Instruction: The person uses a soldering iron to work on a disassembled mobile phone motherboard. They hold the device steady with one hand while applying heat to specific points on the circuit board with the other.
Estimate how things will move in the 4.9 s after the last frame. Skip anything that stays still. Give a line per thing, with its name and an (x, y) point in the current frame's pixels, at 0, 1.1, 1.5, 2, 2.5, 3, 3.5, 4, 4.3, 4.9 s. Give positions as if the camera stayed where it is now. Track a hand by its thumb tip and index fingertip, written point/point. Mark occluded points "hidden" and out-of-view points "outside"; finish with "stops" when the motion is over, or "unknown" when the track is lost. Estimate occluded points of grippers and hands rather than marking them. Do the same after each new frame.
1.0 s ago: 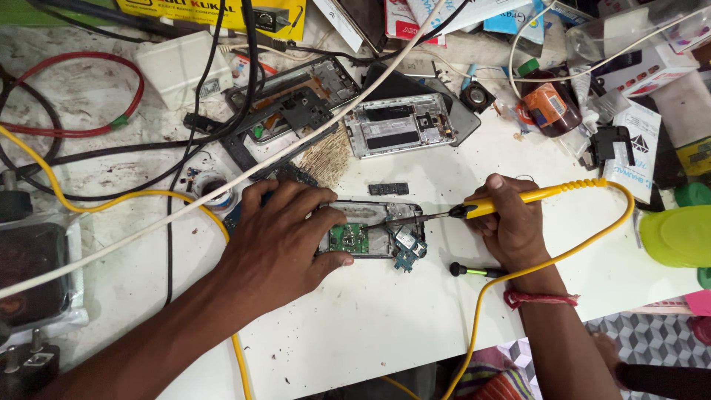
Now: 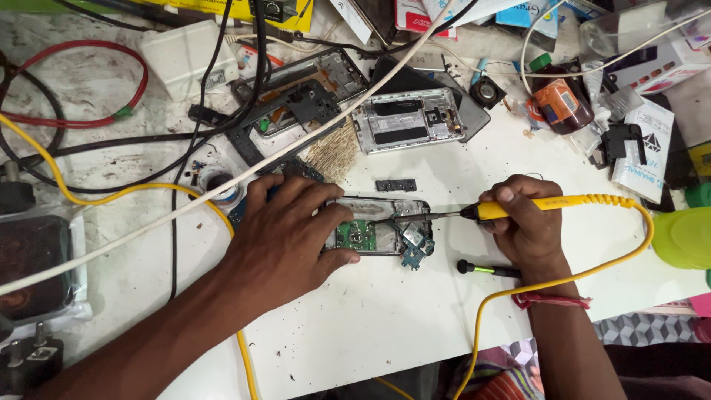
right hand: (504, 191)/(496, 204) (510, 189)/(493, 200) (510, 190)/(493, 201) (508, 192)/(490, 203) (523, 188)/(490, 198) (539, 187)/(493, 196) (538, 186)/(492, 202) (537, 186)/(492, 198) (542, 185)/(489, 200) (527, 183)/(491, 198)

